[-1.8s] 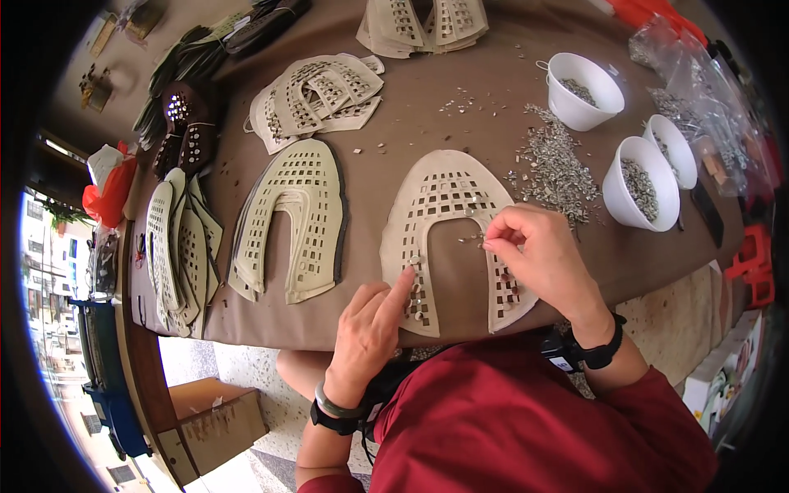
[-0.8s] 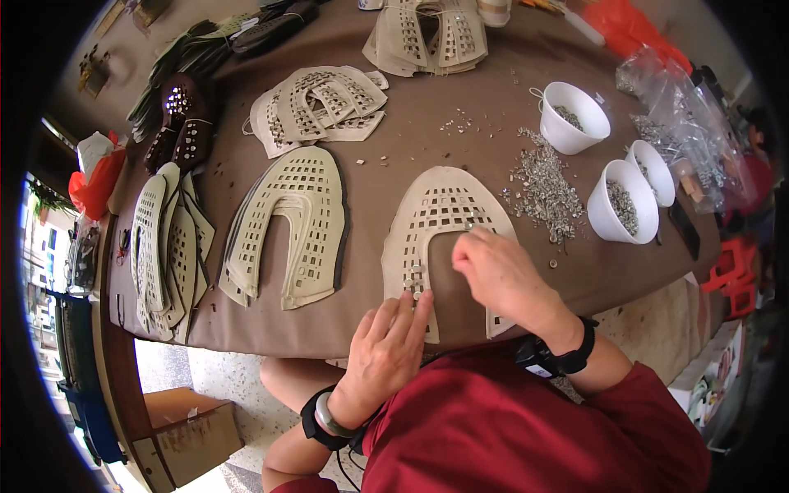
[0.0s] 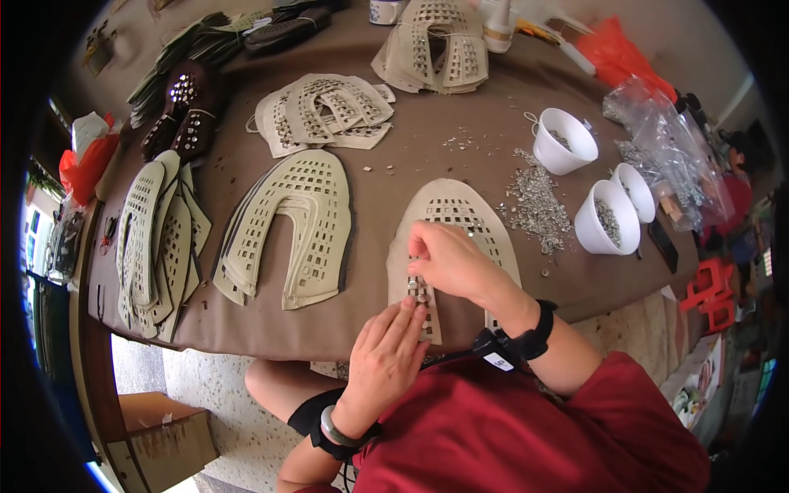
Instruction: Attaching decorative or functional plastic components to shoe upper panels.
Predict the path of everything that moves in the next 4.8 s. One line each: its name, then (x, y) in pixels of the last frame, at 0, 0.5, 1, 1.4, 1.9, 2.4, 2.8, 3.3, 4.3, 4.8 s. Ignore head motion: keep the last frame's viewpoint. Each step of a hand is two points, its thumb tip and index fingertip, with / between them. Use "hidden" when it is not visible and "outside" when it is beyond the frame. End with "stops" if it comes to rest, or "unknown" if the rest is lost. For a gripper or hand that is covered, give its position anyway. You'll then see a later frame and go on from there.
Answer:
left hand: (421, 343)/(422, 307) (401, 302)/(404, 285) (396, 289)/(406, 272) (388, 303)/(404, 277) (391, 306)/(407, 277) (393, 307)/(410, 275) (395, 309)/(409, 276) (395, 307)/(410, 274) (408, 304)/(410, 278) (394, 304)/(404, 273)
right hand: (411, 263)/(420, 256) (414, 259)/(414, 258) (436, 268)/(442, 271) (447, 271)/(445, 270) (444, 267)/(448, 269) (416, 266)/(418, 265) (422, 265)/(422, 265) (420, 265)/(417, 264) stops

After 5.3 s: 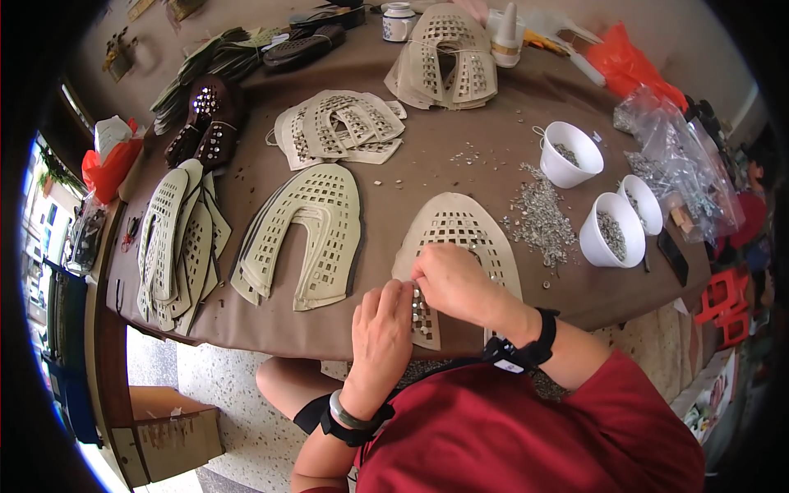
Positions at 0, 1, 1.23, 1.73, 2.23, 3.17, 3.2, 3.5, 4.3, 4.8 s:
beige perforated shoe upper panel: (455, 233) (455, 233) (455, 233) (455, 233) (455, 233) (455, 233) (455, 233) (455, 233) (455, 237) (434, 234)
left hand: (399, 316)/(407, 284) (437, 306)/(450, 276) (457, 293)/(461, 279) (466, 293)/(470, 281) (475, 310)/(480, 302) (475, 321)/(483, 303) (475, 323)/(483, 305) (485, 337)/(486, 309) (478, 338)/(478, 319) (413, 307)/(415, 305)
right hand: (422, 277)/(420, 279) (472, 272)/(469, 265) (465, 265)/(468, 266) (507, 324)/(508, 322) (493, 333)/(501, 332) (495, 324)/(500, 316) (495, 325)/(500, 318) (580, 232)/(577, 229) (561, 174)/(553, 170) (576, 177)/(571, 171)

